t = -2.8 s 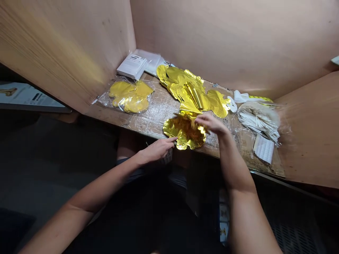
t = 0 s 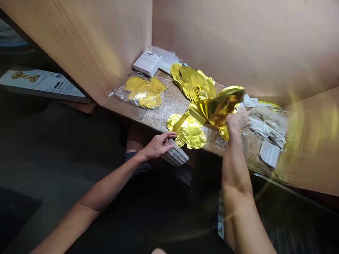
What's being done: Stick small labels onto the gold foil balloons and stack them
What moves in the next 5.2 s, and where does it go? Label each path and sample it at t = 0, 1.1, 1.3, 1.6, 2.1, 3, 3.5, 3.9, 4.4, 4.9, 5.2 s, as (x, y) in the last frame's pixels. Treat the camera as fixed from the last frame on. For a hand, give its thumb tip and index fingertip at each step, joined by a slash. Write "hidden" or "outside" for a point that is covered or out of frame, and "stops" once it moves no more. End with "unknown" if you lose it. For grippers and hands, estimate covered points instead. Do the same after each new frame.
sheet of small labels: (175, 154) (172, 157) (169, 154) (173, 153) (174, 156) (173, 161) (166, 165) (166, 164) (168, 162) stops
gold foil balloon: (218, 106) (222, 115) (222, 115) (222, 115) hidden hidden hidden hidden hidden hidden hidden
gold foil balloon: (189, 130) (189, 130) (189, 130) (188, 125) (221, 109) (224, 116) stops
left hand: (221, 149)/(226, 137) (221, 147)/(226, 145) (217, 146)/(223, 147) (219, 146)/(224, 148) (221, 145)/(222, 145) (225, 150)/(222, 150) (225, 147)/(221, 152) (225, 149)/(219, 154) (225, 149)/(221, 153) (226, 151)/(224, 153) (227, 149)/(225, 152)
right hand: (277, 111)/(280, 113) (237, 138)/(237, 141) (234, 136)/(236, 139) (236, 137)/(239, 142) (274, 117)/(269, 117) (231, 151)/(228, 149) (231, 153)/(226, 149) (229, 154)/(225, 152) (231, 153)/(230, 154) (230, 153)/(227, 153) (230, 153)/(227, 149)

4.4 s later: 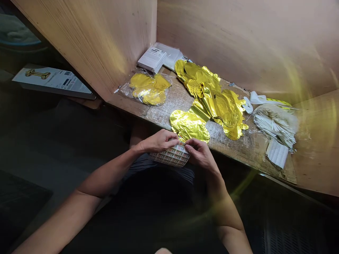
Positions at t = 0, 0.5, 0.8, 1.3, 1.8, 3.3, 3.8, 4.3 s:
sheet of small labels: (172, 155) (173, 156) (173, 157) (174, 154) (168, 161) (180, 146) (195, 156) (180, 142)
gold foil balloon: (191, 123) (191, 123) (191, 123) (191, 123) (191, 123) (192, 126) (189, 119) (224, 100)
left hand: (228, 144)/(224, 148) (229, 146)/(227, 148) (230, 145)/(228, 147) (228, 144)/(226, 147) (225, 145)/(224, 148) (228, 147)/(228, 148) (241, 152)/(241, 154) (233, 139)/(231, 142)
right hand: (234, 148)/(233, 150) (233, 148)/(230, 149) (233, 148)/(230, 145) (238, 150)/(234, 146) (243, 146)/(242, 147) (246, 123)/(250, 128) (247, 121)/(253, 125) (287, 96)/(281, 104)

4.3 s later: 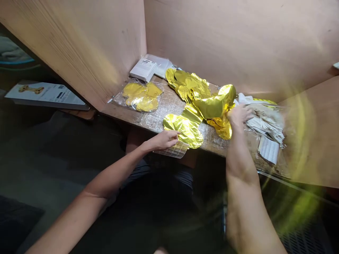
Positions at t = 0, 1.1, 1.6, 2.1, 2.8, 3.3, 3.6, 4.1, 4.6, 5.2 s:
sheet of small labels: (174, 150) (157, 162) (165, 155) (171, 156) (174, 157) (173, 153) (172, 155) (169, 163) (162, 163) (163, 158)
gold foil balloon: (216, 106) (217, 116) (217, 116) hidden hidden hidden hidden hidden hidden hidden
gold foil balloon: (185, 128) (185, 128) (185, 128) (211, 108) (220, 114) stops
left hand: (227, 143)/(225, 147) (216, 147)/(215, 149) (214, 147)/(214, 149) (221, 148)/(220, 151) (223, 148)/(222, 146) (220, 138)/(215, 143) (218, 141)/(215, 144) (218, 140)/(214, 145) (217, 144)/(213, 148) (217, 147)/(215, 148)
right hand: (273, 99)/(269, 106) (234, 138)/(234, 141) (229, 137)/(232, 140) (269, 108)/(270, 109) (233, 149)/(236, 155) (232, 150)/(235, 158) (230, 152)/(234, 157) (230, 151)/(228, 150) (236, 142)/(235, 145) (230, 139)/(233, 142)

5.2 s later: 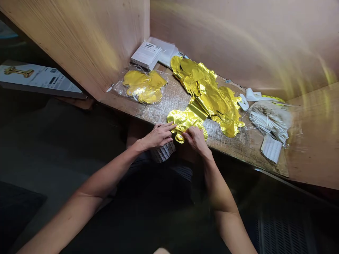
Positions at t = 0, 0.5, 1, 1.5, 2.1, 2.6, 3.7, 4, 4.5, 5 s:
sheet of small labels: (164, 151) (169, 154) (172, 151) (170, 154) (173, 152) (170, 162) (162, 152) (172, 155) (175, 147) (173, 152)
gold foil balloon: (188, 121) (211, 107) (223, 110) (223, 110) (223, 110) (223, 110) (223, 110) (223, 110) hidden hidden
gold foil balloon: hidden (191, 124) (191, 124) (191, 124) (191, 124) (191, 124) (191, 124) (181, 125) (217, 104) (217, 104)
left hand: (220, 142)/(218, 142) (227, 143)/(228, 143) (224, 133)/(225, 133) (224, 133)/(223, 135) (225, 134)/(221, 142) (223, 135)/(214, 144) (220, 140)/(218, 142) (224, 143)/(224, 145) (222, 128)/(217, 137) (223, 130)/(218, 138)
right hand: (234, 134)/(236, 137) (273, 109)/(273, 117) (229, 140)/(227, 138) (230, 143)/(225, 141) (229, 141)/(225, 139) (227, 146)/(223, 141) (234, 132)/(237, 134) (237, 127)/(240, 134) (264, 111)/(259, 110) (231, 138)/(228, 136)

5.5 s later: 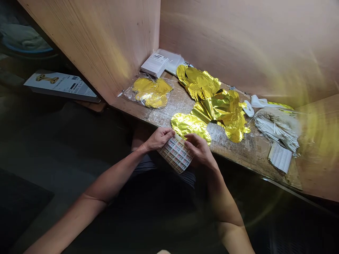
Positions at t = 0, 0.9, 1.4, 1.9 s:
left hand: (226, 134)/(222, 142) (225, 140)/(223, 147) (226, 153)/(225, 154) (210, 150)/(209, 152)
right hand: (235, 145)/(232, 141) (231, 142)/(231, 145) (238, 134)/(240, 138) (237, 136)/(243, 140)

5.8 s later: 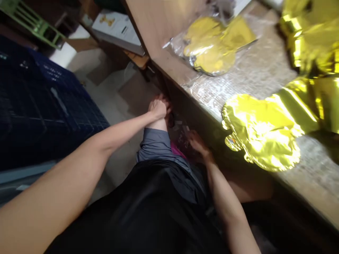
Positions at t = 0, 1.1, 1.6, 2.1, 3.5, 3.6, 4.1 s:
sheet of small labels: (183, 138) (193, 189) (267, 162) (249, 143) (207, 132) (207, 134) (207, 136)
left hand: (226, 108)/(221, 109) (264, 201)/(274, 165) (334, 197)/(319, 176) (325, 171)/(303, 164) (288, 135)/(276, 139) (287, 136)/(278, 139) (293, 136)/(278, 141)
right hand: (234, 138)/(232, 134) (286, 206)/(281, 181) (338, 217)/outside (321, 199)/(308, 199) (291, 158)/(285, 149) (291, 158)/(283, 151) (293, 161)/(291, 147)

